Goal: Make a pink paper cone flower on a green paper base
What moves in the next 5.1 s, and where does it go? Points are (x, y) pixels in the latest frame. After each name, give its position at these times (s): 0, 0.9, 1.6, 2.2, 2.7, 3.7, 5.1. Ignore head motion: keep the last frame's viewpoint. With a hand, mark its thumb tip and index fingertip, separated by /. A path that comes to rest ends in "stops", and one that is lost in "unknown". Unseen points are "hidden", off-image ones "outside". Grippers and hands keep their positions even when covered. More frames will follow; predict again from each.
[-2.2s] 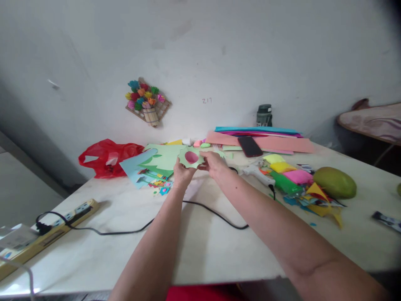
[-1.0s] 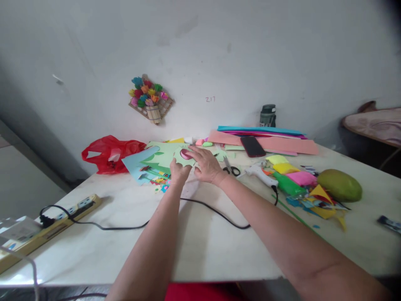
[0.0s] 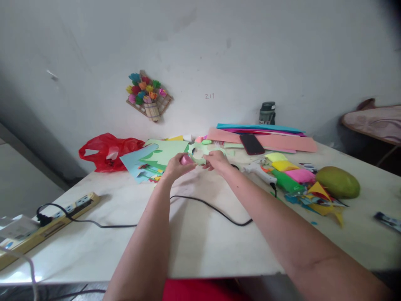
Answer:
pink paper cone: (184, 161) (189, 166) (189, 170) (188, 170) (198, 151) (196, 167) (197, 168)
light green scalloped paper ring: (198, 156) (199, 167) (199, 179) (199, 179) (199, 179) (199, 179) (204, 181)
left hand: (196, 164)/(189, 156) (195, 173)/(191, 157) (197, 175)/(196, 164) (204, 156)/(201, 159) (202, 162)/(200, 146) (202, 157)/(199, 160) (203, 160)/(200, 163)
right hand: (203, 155)/(205, 159) (200, 168)/(204, 168) (198, 171)/(191, 148) (200, 162)/(200, 161) (206, 154)/(205, 155) (206, 178)/(198, 170) (207, 184)/(198, 169)

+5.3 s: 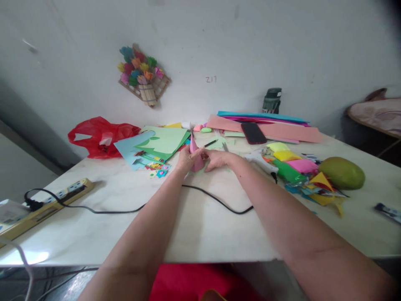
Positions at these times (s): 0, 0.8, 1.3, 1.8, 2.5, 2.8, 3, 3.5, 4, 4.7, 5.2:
pink paper cone: (195, 156) (195, 155) (196, 155) (195, 155) (195, 155) (196, 156) (196, 156) (191, 154) (182, 153) (184, 156) (184, 156)
white corded hot glue gun: (260, 159) (260, 159) (260, 159) (260, 159) (260, 160) (255, 159) (252, 149) (235, 120) (222, 139) (212, 151) (210, 152)
left hand: (203, 148)/(199, 151) (203, 150)/(199, 152) (203, 149)/(200, 152) (203, 149)/(200, 152) (204, 149)/(201, 152) (204, 150)/(201, 153) (204, 150)/(201, 153) (191, 143)/(194, 149) (166, 140)/(179, 145) (166, 144)/(180, 146) (167, 143)/(181, 146)
right hand: (207, 171)/(196, 157) (211, 163)/(197, 154) (233, 143)/(230, 139) unknown

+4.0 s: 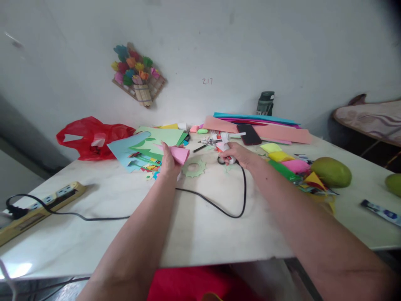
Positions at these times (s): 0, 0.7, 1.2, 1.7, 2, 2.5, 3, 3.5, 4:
white corded hot glue gun: (221, 140) (210, 152) (208, 153) (210, 152) stops
right hand: (218, 155)/(218, 152) (204, 161)/(211, 164) (202, 161)/(210, 164) (204, 161)/(214, 164) (204, 161)/(213, 164) (205, 160)/(215, 164) (206, 160)/(215, 164) (205, 160)/(217, 164) (205, 159)/(218, 162)

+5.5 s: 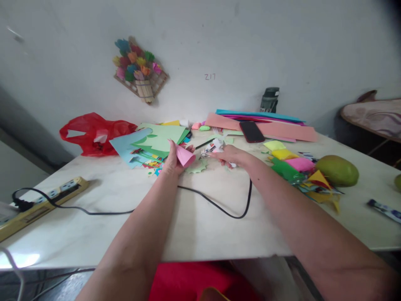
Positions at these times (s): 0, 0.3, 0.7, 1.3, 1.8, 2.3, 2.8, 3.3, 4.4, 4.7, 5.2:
right hand: (208, 154)/(221, 159) (207, 153)/(220, 158) (206, 154)/(219, 159) (209, 154)/(221, 159) (209, 155)/(224, 158) (208, 154)/(221, 159) (210, 154)/(224, 159) (212, 156)/(227, 159) stops

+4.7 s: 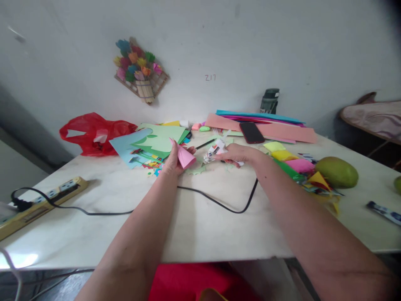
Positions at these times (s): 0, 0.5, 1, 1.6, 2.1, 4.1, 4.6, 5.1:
pink paper cone: (185, 157) (185, 157) (186, 157) (186, 157) (185, 158) (182, 156) (178, 155) (177, 156)
white corded hot glue gun: (217, 150) (217, 149) (217, 148) (216, 149) (216, 150) hidden (203, 153) (202, 152)
left hand: (172, 139)/(186, 147) (173, 139)/(185, 147) (173, 139)/(186, 147) (173, 139)/(186, 147) (173, 139)/(186, 148) (168, 141)/(182, 145) (162, 143)/(176, 146) (162, 144)/(175, 146)

